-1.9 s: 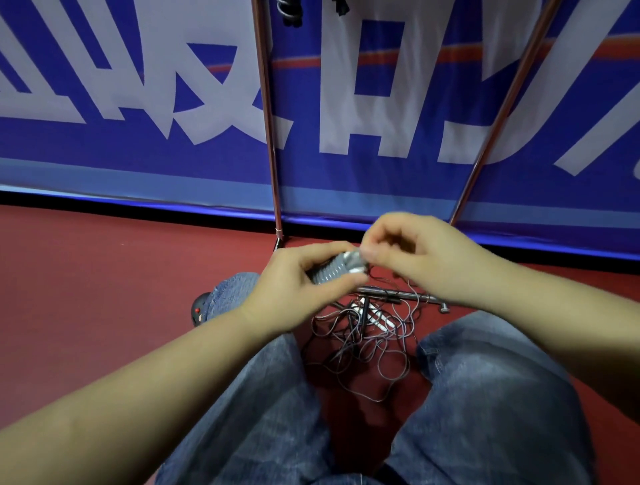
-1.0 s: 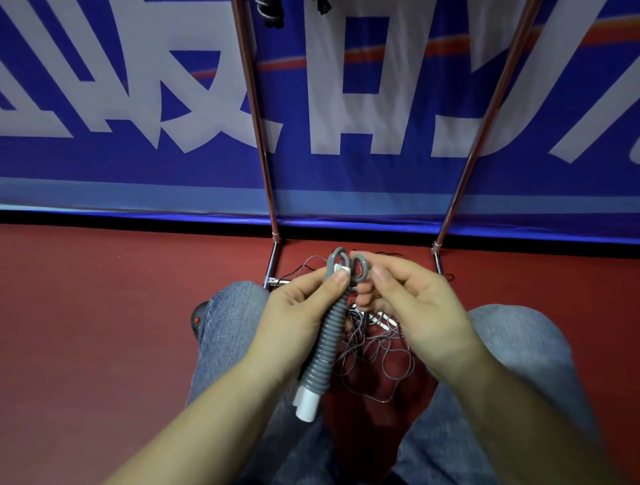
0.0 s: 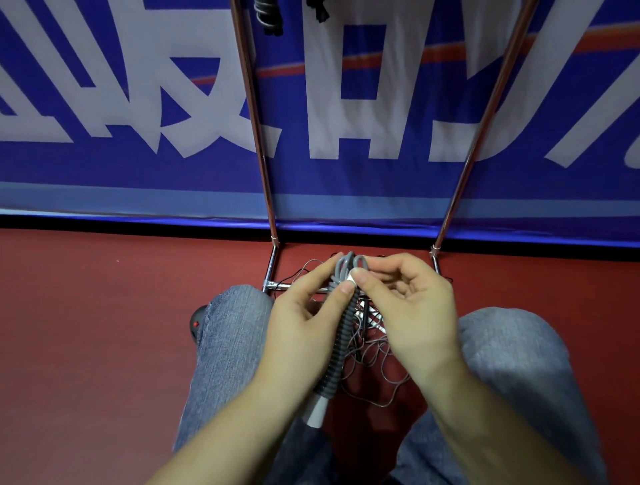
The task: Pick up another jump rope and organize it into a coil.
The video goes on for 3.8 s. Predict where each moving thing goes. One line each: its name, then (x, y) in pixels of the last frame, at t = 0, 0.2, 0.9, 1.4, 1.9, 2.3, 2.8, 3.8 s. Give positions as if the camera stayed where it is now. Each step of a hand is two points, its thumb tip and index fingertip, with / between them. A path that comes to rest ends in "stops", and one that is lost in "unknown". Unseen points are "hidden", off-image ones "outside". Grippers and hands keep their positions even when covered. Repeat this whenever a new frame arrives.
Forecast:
gray jump rope with white handles: (338, 340) (340, 340) (331, 346) (327, 355) (361, 349) (379, 352) (388, 357) (372, 284)
left hand: (355, 280)/(356, 256) (353, 279)/(356, 252) (341, 278)/(351, 271) (340, 281)/(349, 284) (345, 279)/(352, 275) (351, 281)/(367, 276) (368, 295)/(362, 296) (369, 284)/(355, 316)
right hand: (350, 272)/(358, 263) (349, 274)/(357, 266) (344, 274)/(342, 275) (353, 283)/(342, 280) (349, 277)/(323, 291) (357, 273)/(341, 308) (364, 274)/(328, 313) (368, 286)/(380, 269)

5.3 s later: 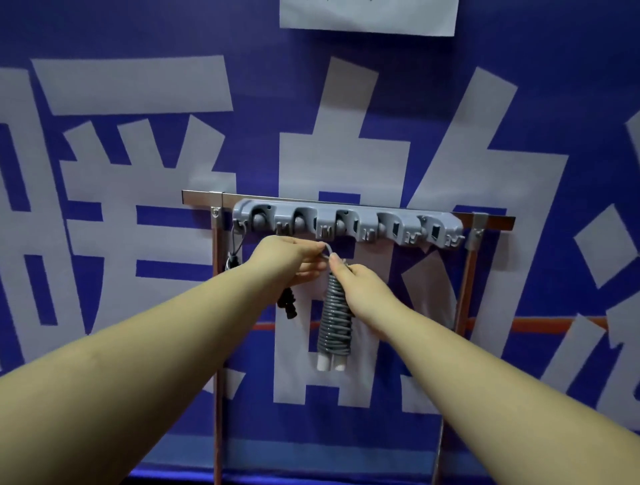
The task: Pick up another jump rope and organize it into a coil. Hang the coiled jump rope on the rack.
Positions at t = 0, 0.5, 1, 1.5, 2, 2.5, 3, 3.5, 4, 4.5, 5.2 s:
gray jump rope with white handles: (335, 315) (328, 285) (320, 288) stops
left hand: (323, 245)/(326, 249) (320, 223)/(323, 226) (313, 250)/(318, 246) (301, 366)/(306, 364) outside outside outside outside outside (302, 474)/(318, 473) outside
right hand: (330, 251)/(326, 285) (328, 228)/(329, 251) (343, 244)/(332, 265) (339, 356)/(331, 371) outside outside outside outside outside outside outside

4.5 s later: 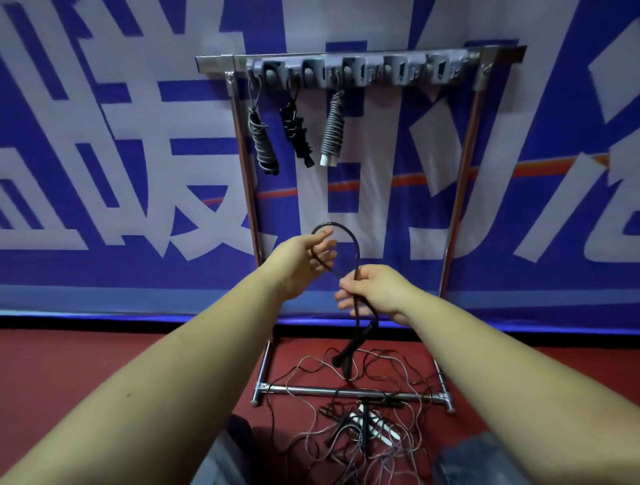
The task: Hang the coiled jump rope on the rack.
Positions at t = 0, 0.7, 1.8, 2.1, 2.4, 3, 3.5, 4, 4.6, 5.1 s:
black jump rope: (358, 310) (333, 331) (292, 403) (294, 418) (291, 412) (303, 451) (289, 444) (302, 451) (294, 429) (315, 431)
left hand: (326, 235)/(336, 233) (337, 334)/(344, 341) (315, 374)/(324, 387) (315, 363)/(327, 358) (304, 346)/(320, 343) (329, 412)/(343, 413) (307, 388)/(321, 379) (326, 406)/(337, 395) (300, 370)/(312, 362) (345, 423)/(350, 425)
right hand: (340, 280)/(341, 287) (363, 273)/(354, 282) (413, 288)/(394, 295) (317, 421)/(307, 406) (338, 394)/(347, 418) (372, 376)/(362, 370) (354, 419)/(354, 432) (342, 418)/(340, 402) (317, 436)/(319, 440) (376, 382)/(356, 382)

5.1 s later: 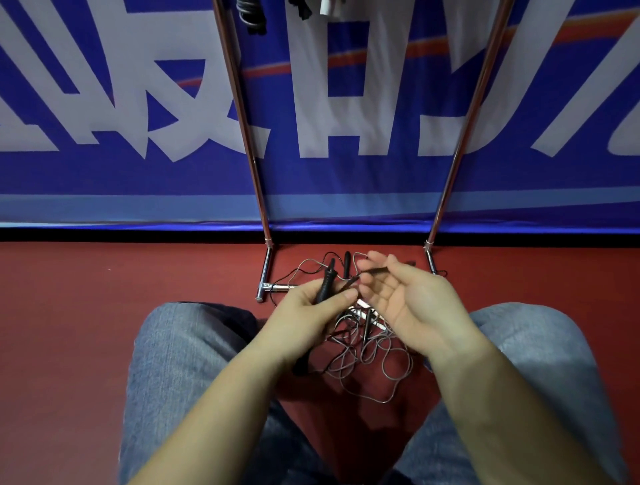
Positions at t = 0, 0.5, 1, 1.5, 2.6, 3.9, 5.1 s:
black jump rope: (322, 298) (299, 320) (304, 319) (309, 312) (309, 303) (305, 281) (305, 279)
left hand: (352, 292)/(357, 293) (312, 266)/(324, 271) (328, 281)/(342, 277) (326, 263)/(342, 264) (328, 254)/(342, 252) (317, 226)/(334, 224) (326, 227)/(335, 226)
right hand: (385, 254)/(364, 254) (340, 339)/(320, 317) (365, 259)/(348, 269) (336, 322)/(319, 301) (335, 308)/(340, 323) (343, 277)/(344, 282) (348, 271)/(352, 279)

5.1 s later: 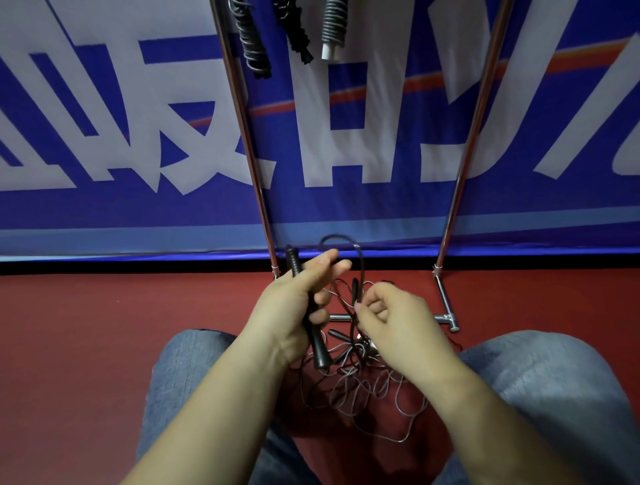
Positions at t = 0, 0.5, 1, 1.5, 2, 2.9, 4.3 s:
black jump rope: (311, 312) (340, 305) (325, 308) (326, 313) (310, 331) (311, 335) (347, 405)
left hand: (331, 258)/(340, 257) (372, 297)/(372, 297) (345, 253)/(349, 255) (349, 307)/(355, 310) (312, 266)/(328, 266) (313, 278)/(328, 277) (371, 366)/(386, 370)
right hand: (355, 302)/(359, 311) (398, 243)/(391, 242) (368, 317)/(367, 325) (411, 257)/(390, 265) (341, 351)/(362, 370) (342, 351)/(354, 370) (365, 332)/(358, 351)

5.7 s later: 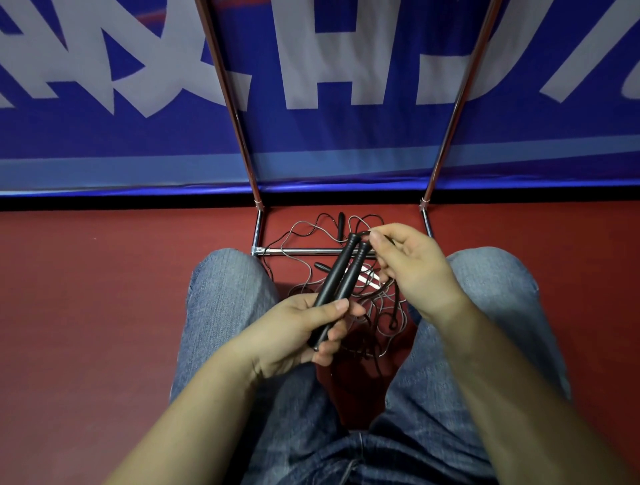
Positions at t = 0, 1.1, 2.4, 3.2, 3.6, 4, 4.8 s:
black jump rope: (340, 285) (295, 236) (348, 245) (366, 240) (365, 242) (344, 248) (333, 301)
left hand: (351, 307)/(368, 316) (302, 226)/(316, 229) (346, 270)/(371, 273) (353, 256)/(323, 247) (328, 230)/(328, 227) (305, 214)/(318, 220) (304, 264)/(327, 262)
right hand: (370, 234)/(359, 240) (323, 257)/(320, 290) (416, 183)/(328, 226) (397, 188)/(369, 218) (401, 194)/(360, 220) (302, 258)/(296, 301) (314, 261)/(326, 283)

